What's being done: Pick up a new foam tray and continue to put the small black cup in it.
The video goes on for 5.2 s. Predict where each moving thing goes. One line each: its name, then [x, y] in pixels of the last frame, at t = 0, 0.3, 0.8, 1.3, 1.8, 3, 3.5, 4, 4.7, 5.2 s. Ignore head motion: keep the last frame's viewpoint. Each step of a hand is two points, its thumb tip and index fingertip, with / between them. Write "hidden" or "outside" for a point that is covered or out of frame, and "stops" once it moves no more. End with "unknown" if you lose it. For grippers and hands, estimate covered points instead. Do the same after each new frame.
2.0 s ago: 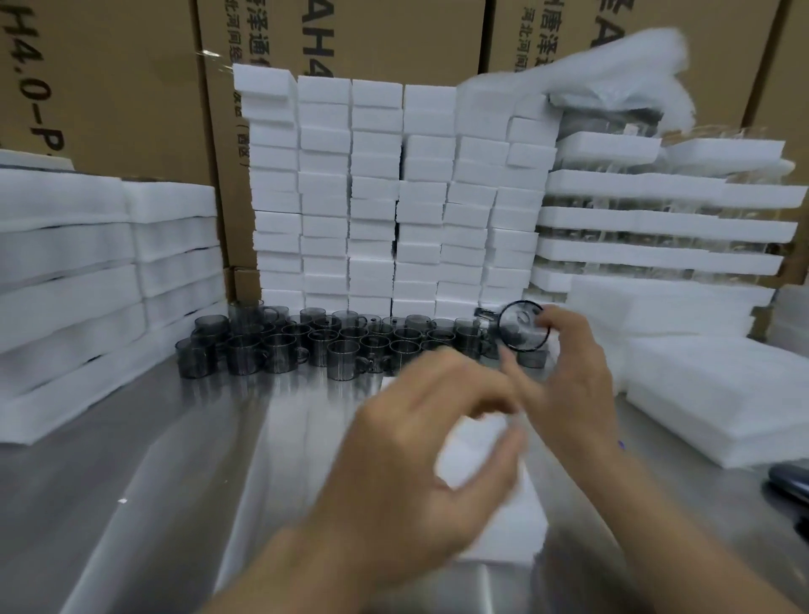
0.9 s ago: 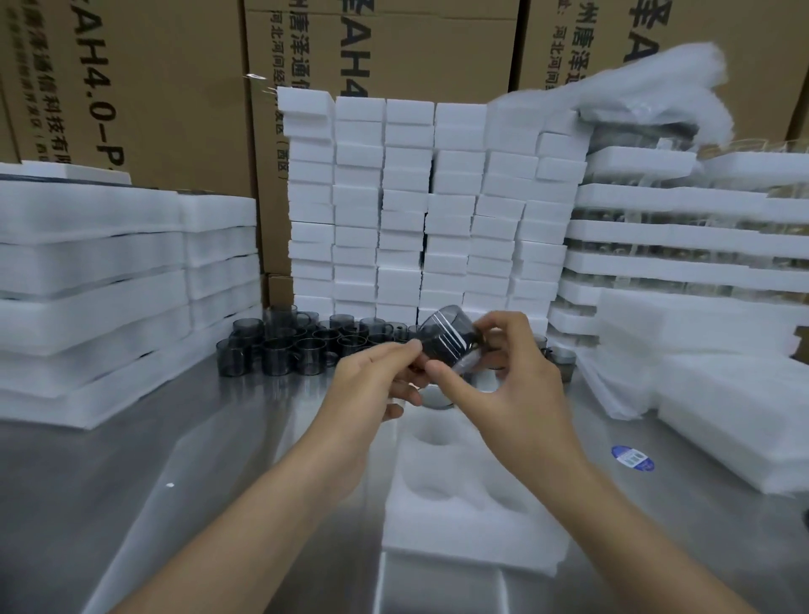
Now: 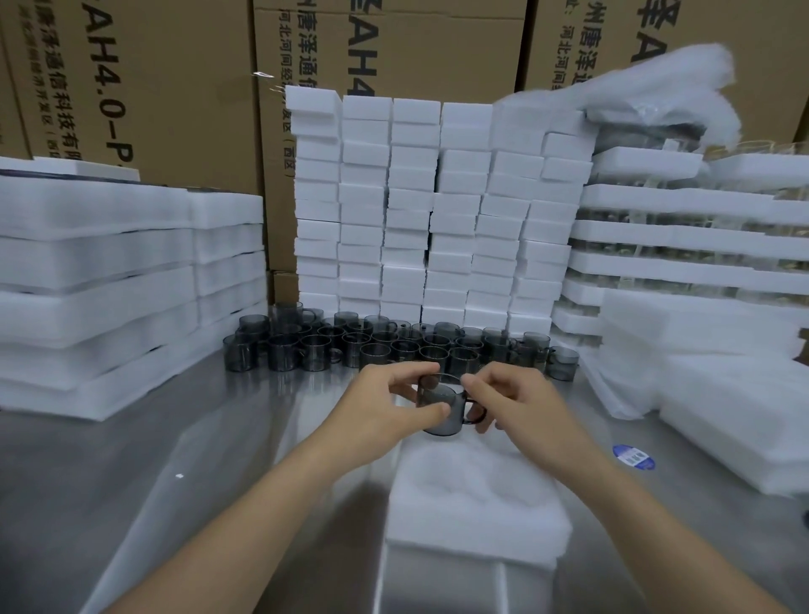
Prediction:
small black glass cup: [441, 404] [442, 416] [440, 425] stops
small black glass cup: [375, 354] [375, 354] [375, 354] [375, 367] [430, 302] [468, 315] [479, 318] [456, 351] [502, 372] [504, 387]
left hand: [442, 409]/[436, 365] [433, 423]/[444, 380] [430, 411]/[435, 399] [383, 378]/[376, 370] [434, 319]/[409, 272] [478, 310]/[480, 315] [466, 301]/[476, 309] [472, 322]/[453, 346] [449, 347]/[458, 356] [433, 386]/[446, 397]
right hand: [464, 376]/[470, 402] [456, 399]/[470, 404] [446, 423]/[452, 433] [446, 417]/[454, 432] [468, 370]/[471, 306] [457, 350]/[493, 318] [509, 316]/[459, 369] [487, 324]/[474, 363] [493, 369]/[507, 359] [485, 392]/[503, 365]

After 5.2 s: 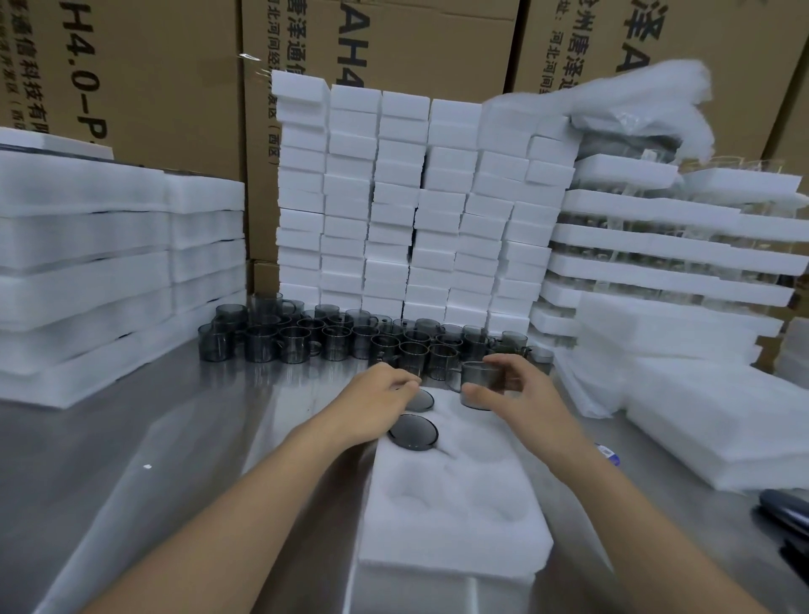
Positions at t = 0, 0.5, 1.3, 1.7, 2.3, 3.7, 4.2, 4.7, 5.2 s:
small black glass cup: [480, 384] [473, 396] hidden hidden [470, 405] stops
small black glass cup: [384, 351] [384, 351] [384, 351] [384, 351] [392, 346] [420, 330] [429, 318] [445, 321] [462, 336]
left hand: [412, 381]/[423, 393] [418, 386]/[419, 377] [426, 391]/[424, 383] [426, 390]/[428, 387] [401, 349]/[409, 333] [422, 343]/[428, 353] [415, 312]/[450, 354] [432, 324]/[450, 332] [460, 375]/[456, 314]
right hand: [461, 388]/[481, 362] [449, 405]/[477, 378] [428, 400]/[442, 350] [419, 407]/[448, 366] [422, 407]/[446, 376] [440, 362]/[440, 361] [450, 352]/[449, 351] [431, 362]/[466, 324] [450, 374]/[480, 335]

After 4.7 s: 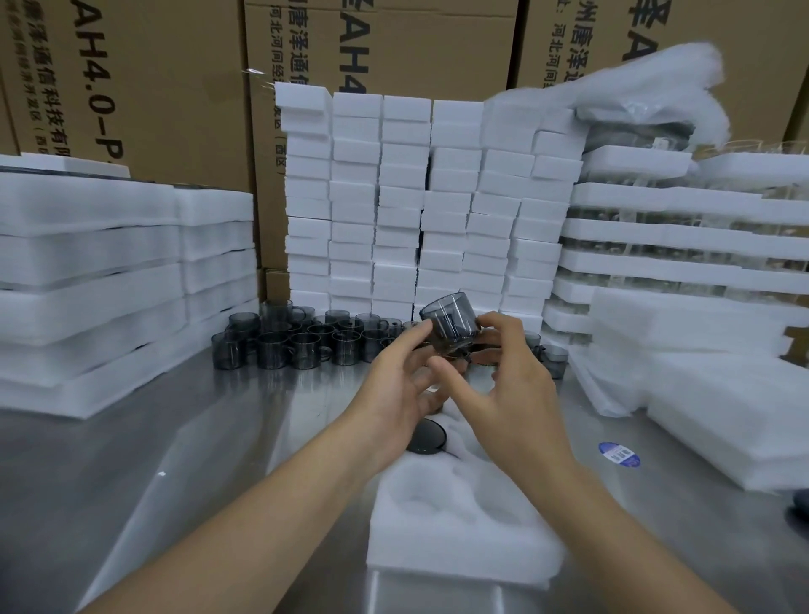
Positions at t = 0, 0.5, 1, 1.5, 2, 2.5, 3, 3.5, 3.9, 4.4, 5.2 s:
small black glass cup: [450, 322] [469, 337] [467, 323] [485, 328] [463, 339] [430, 446] [429, 476] [426, 479] [424, 481] stops
small black glass cup: [398, 358] [398, 358] [398, 358] [398, 358] [398, 358] [398, 358] [398, 358] [398, 358] [398, 358] [390, 358] [448, 299]
left hand: [437, 325]/[456, 333] [467, 375]/[460, 314] [429, 325]/[447, 321] [446, 324]/[454, 323] [454, 330]/[463, 336] [432, 440]/[451, 407] [417, 507]/[449, 451] [535, 499]/[504, 442] [544, 493]/[533, 411] [397, 353]/[405, 351] [414, 321]/[417, 321]
right hand: [436, 363]/[471, 324] [456, 375]/[486, 334] [484, 322]/[455, 344] [490, 318]/[453, 338] [492, 317]/[454, 359] [498, 331]/[472, 370] [484, 342]/[466, 378] [493, 342]/[469, 375] [496, 344]/[472, 378] [498, 346]/[475, 381] [481, 353]/[486, 325]

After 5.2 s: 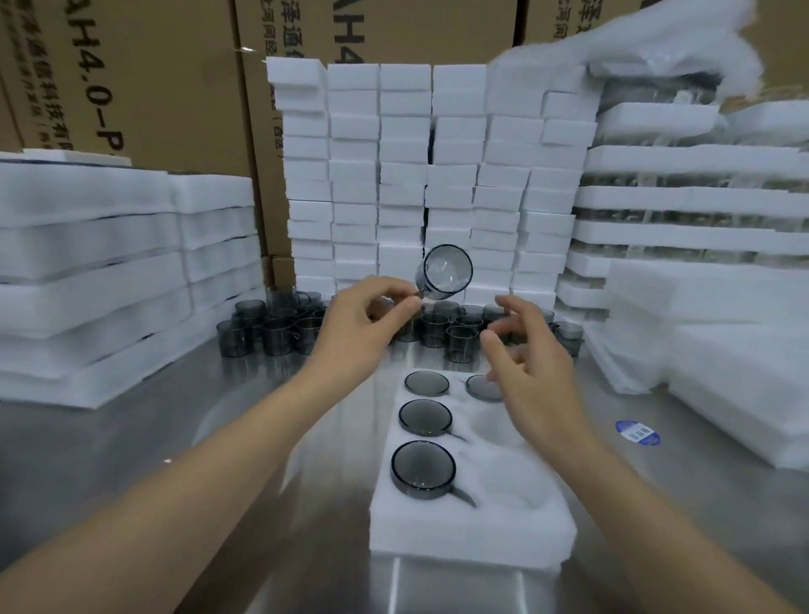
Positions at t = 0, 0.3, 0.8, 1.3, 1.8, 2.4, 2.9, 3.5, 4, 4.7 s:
small black glass cup: [444, 272] [467, 269] [451, 296] [469, 303] [476, 306] [437, 300] [432, 338] [493, 410] [492, 416] hidden
left hand: [414, 300]/[418, 300] [413, 296]/[423, 289] [404, 292]/[414, 242] [424, 301]/[427, 282] [429, 293]/[451, 307] [413, 294]/[433, 305] [431, 329]/[463, 341] [417, 375]/[424, 361] [417, 376]/[424, 362] [357, 366]/[369, 347]
right hand: [487, 331]/[491, 301] [459, 311]/[497, 233] [430, 333]/[479, 286] [499, 274]/[459, 343] [469, 338]/[479, 287] [494, 288]/[481, 267] [437, 320]/[428, 343] [473, 406]/[505, 390] [461, 393]/[468, 370] [413, 402]/[415, 362]

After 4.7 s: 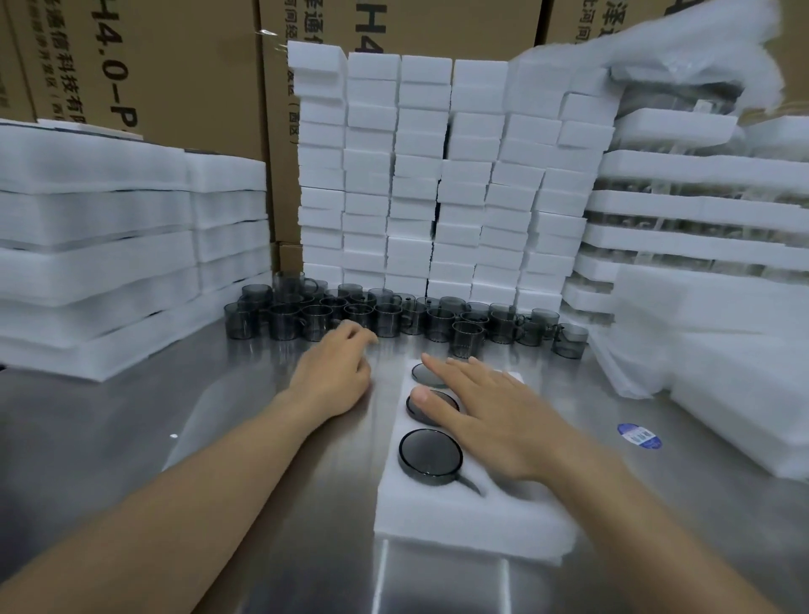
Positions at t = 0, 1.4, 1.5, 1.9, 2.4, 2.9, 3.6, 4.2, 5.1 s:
small black glass cup: [315, 323] [397, 276] [406, 256] [416, 261] [436, 285] [465, 300] [477, 324] [520, 455] [524, 457]
left hand: [363, 355]/[375, 338] [399, 303]/[374, 241] [406, 285]/[379, 233] [420, 263]/[423, 275] [436, 283]/[447, 301] [457, 271]/[470, 295] [477, 295]/[480, 307] [532, 453]/[517, 416] [537, 468]/[514, 420]
right hand: [423, 390]/[423, 353] [427, 363]/[441, 314] [427, 362]/[440, 312] [427, 365]/[442, 322] [444, 343]/[467, 294] [492, 290]/[458, 328] [523, 290]/[479, 333] [544, 310]/[512, 346] [525, 319]/[504, 354]

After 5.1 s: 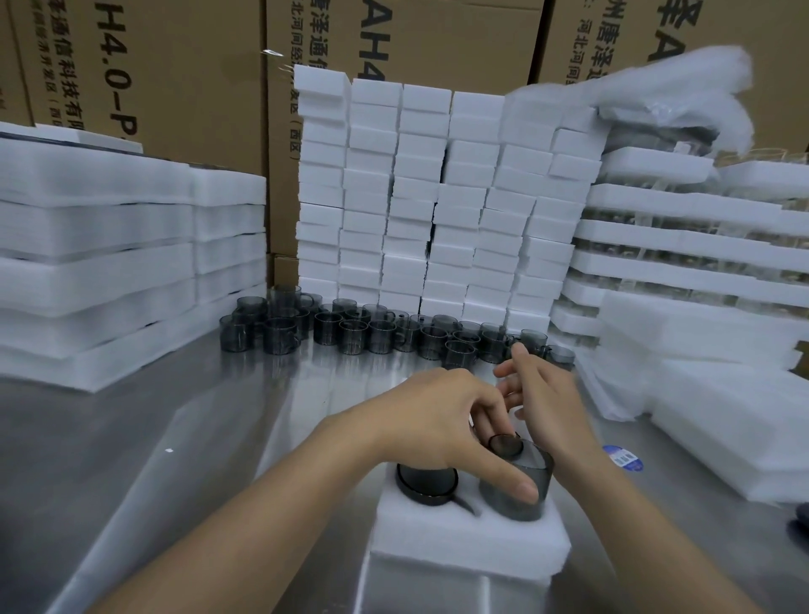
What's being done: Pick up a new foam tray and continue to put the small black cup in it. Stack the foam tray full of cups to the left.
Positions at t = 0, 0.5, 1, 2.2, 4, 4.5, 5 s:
white foam tray with six holes: [471, 491] [471, 491] [471, 491] [471, 491] hidden hidden [211, 150]
left hand: [530, 489]/[508, 441] [529, 485]/[504, 444] [528, 509]/[498, 448] [501, 524]/[526, 554] unknown
right hand: [517, 343]/[497, 375] [514, 343]/[494, 376] [504, 350]/[490, 382] [519, 379]/[507, 405] unknown

